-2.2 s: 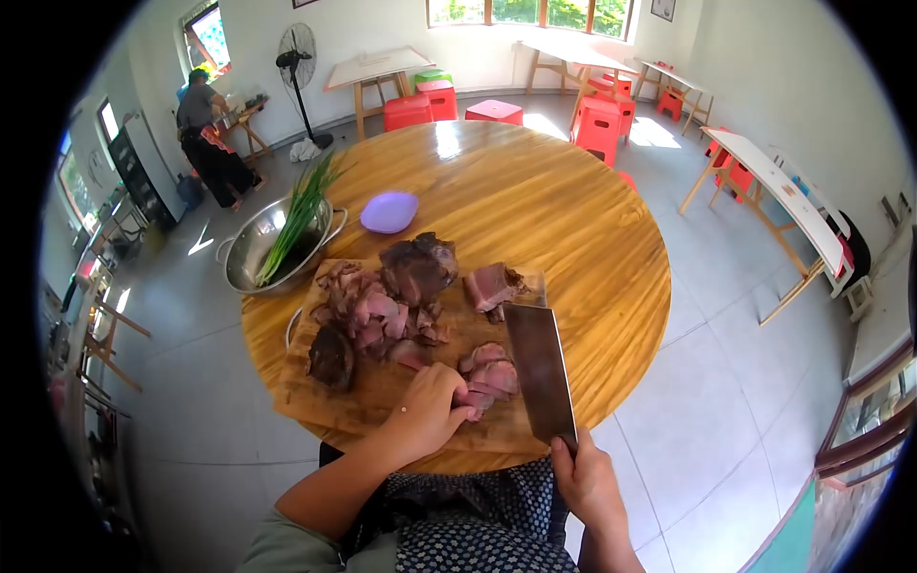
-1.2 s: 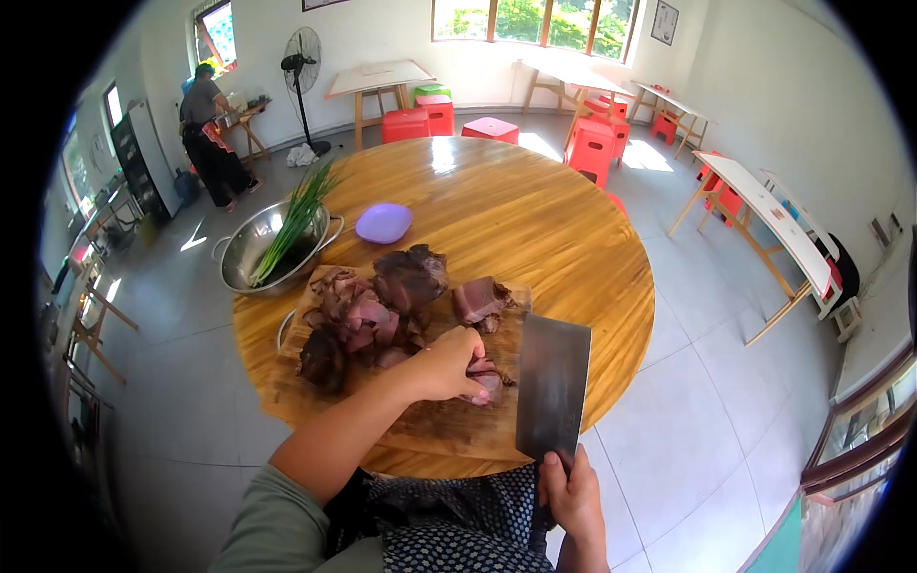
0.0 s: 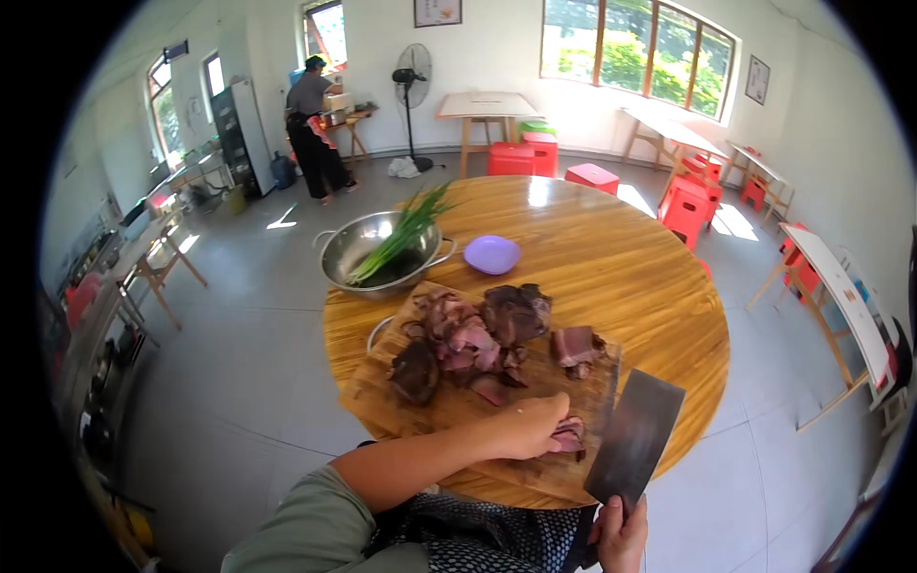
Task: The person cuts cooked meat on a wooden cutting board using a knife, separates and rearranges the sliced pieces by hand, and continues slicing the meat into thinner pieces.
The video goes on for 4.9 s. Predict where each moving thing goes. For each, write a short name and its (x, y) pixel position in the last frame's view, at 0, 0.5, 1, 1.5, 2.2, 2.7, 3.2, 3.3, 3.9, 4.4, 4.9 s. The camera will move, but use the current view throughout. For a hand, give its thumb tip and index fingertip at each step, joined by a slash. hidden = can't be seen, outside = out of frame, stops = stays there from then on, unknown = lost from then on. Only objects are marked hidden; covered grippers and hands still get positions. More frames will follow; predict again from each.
steel cleaver with dark handle: (635, 437) (629, 429) (624, 424) (630, 415) (805, 322) hidden hidden hidden hidden hidden (729, 457)
bunch of pink meat slices: (565, 431) (483, 283) (466, 322) (468, 328) (468, 328) (468, 328) (468, 328) (468, 328) (468, 328) hidden hidden
left hand: (557, 447)/(554, 417) (479, 280)/(483, 261) (453, 324)/(446, 293) (437, 406)/(408, 358) (433, 407)/(410, 363) (436, 406)/(412, 363) (435, 406)/(411, 363) (436, 406)/(413, 364) (436, 406)/(411, 365) (516, 399)/(513, 343) (593, 355)/(589, 318)
right hand: (616, 496)/(606, 497) (613, 492)/(603, 501) (611, 489)/(607, 485) (602, 476)/(608, 482) (744, 416)/(770, 408) unknown

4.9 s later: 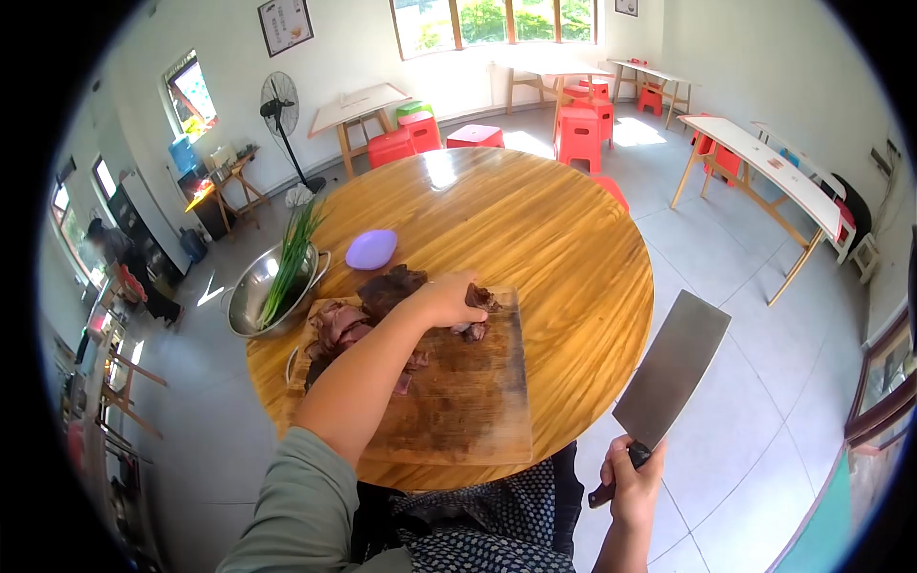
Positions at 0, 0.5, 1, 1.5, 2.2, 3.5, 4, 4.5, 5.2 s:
steel cleaver with dark handle: (671, 370) (654, 360) (600, 359) (590, 360) (582, 357) (574, 363) (559, 367) (577, 380) (487, 386)
reddish-brown block of cooked meat: (471, 302) (428, 352) (405, 389) (418, 411) (414, 417) (428, 422) (427, 415) (436, 415) (425, 422)
left hand: (482, 312)/(470, 277) (403, 344)/(425, 323) (403, 394)/(404, 360) (427, 436)/(413, 386) (412, 423)/(406, 386) (410, 446)/(418, 418) (427, 444)/(426, 416) (445, 426)/(442, 414) (436, 448)/(425, 421)
right hand: (618, 443)/(634, 426) (603, 440)/(619, 423) (562, 447)/(581, 428) (557, 449)/(575, 436) (554, 448)/(570, 428) (553, 451)/(568, 441) (548, 456)/(559, 452) (559, 470)/(571, 464) (535, 468)/(546, 440)

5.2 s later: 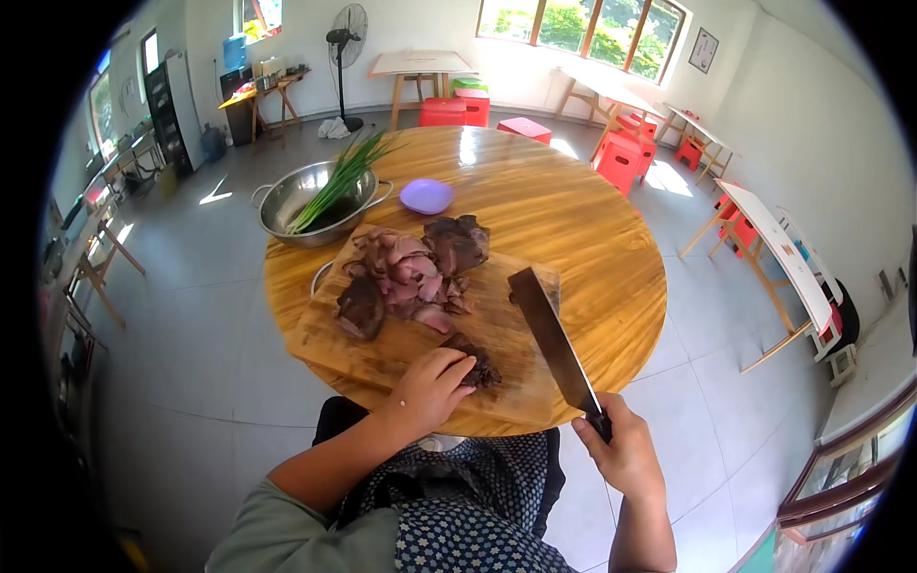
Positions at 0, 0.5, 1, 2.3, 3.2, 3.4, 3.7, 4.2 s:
steel cleaver with dark handle: (552, 340) (513, 312) (507, 368) (479, 355) (515, 381) (512, 376) (448, 356) (518, 316)
reddish-brown block of cooked meat: (470, 364) (494, 386) (498, 389) (498, 383) (499, 390) (500, 387) (495, 394) (500, 388)
left hand: (473, 392)/(474, 362) (486, 417)/(494, 373) stops
right hand: (577, 422)/(590, 400) (561, 388)/(571, 372) (573, 422)/(585, 412) (544, 387)/(556, 384) (587, 413)/(600, 408) (584, 402)/(599, 398) (527, 390)/(530, 379) (580, 363)/(593, 366)

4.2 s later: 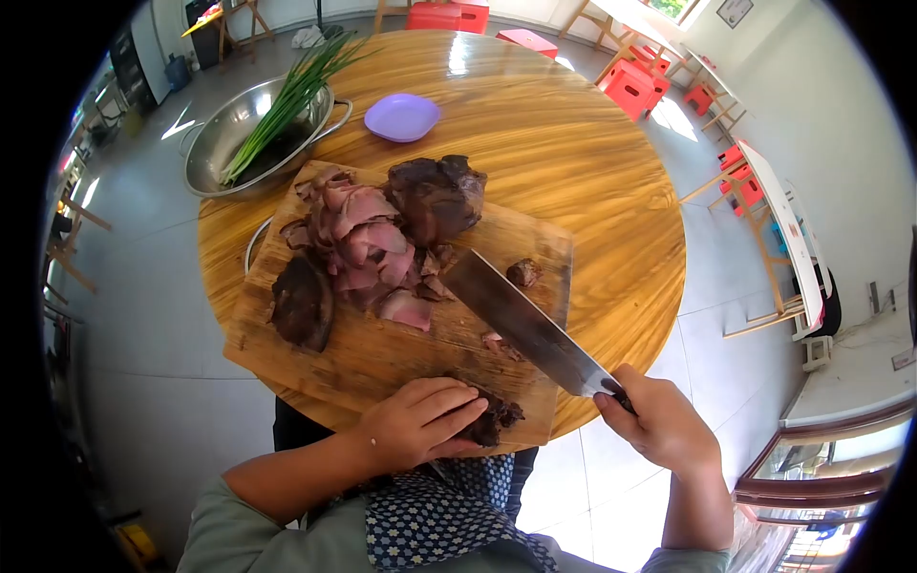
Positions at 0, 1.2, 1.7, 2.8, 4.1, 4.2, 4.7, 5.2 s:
steel cleaver with dark handle: (519, 321) (515, 412) (465, 374) (492, 391) (464, 408) (440, 393) (473, 353) (513, 377)
reddish-brown block of cooked meat: (489, 417) (490, 417) (489, 412) (486, 416) (477, 438) (477, 440) (483, 422) (482, 423)
left hand: (469, 446)/(484, 404) (467, 445)/(480, 403) (465, 447)/(482, 408) (465, 446)/(481, 410) (457, 444)/(464, 424) (456, 448)/(464, 427) (469, 446)/(481, 411) (464, 443)/(478, 410)
right hand: (597, 405)/(611, 404) (598, 472)/(615, 469) (551, 428)/(569, 423) (581, 455)/(598, 447) (562, 458)/(569, 450) (539, 447)/(545, 435) (560, 410)/(569, 404) (591, 442)/(604, 436)

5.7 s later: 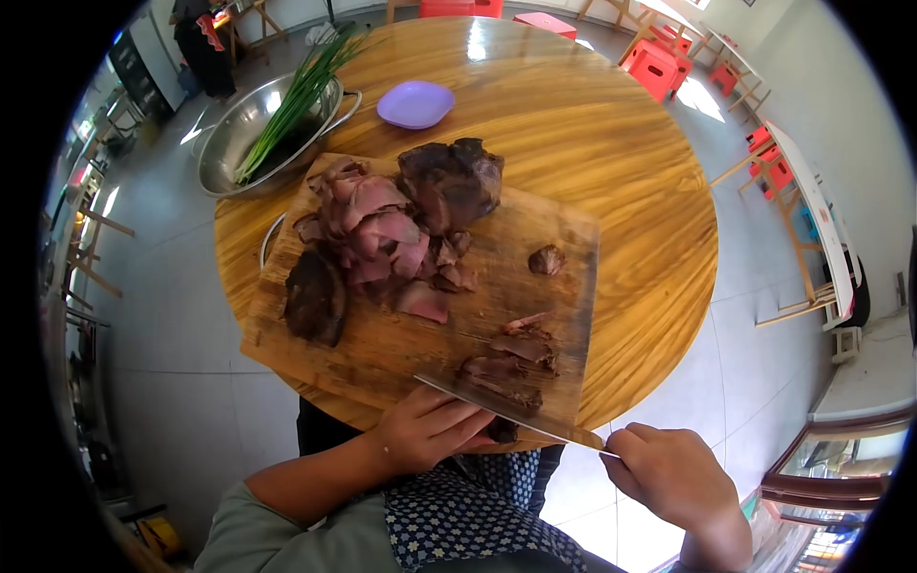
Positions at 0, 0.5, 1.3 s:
steel cleaver with dark handle: (504, 411) (516, 419) (454, 387)
right hand: (605, 465)/(620, 459) (615, 474)/(627, 470) (562, 429)/(568, 417)

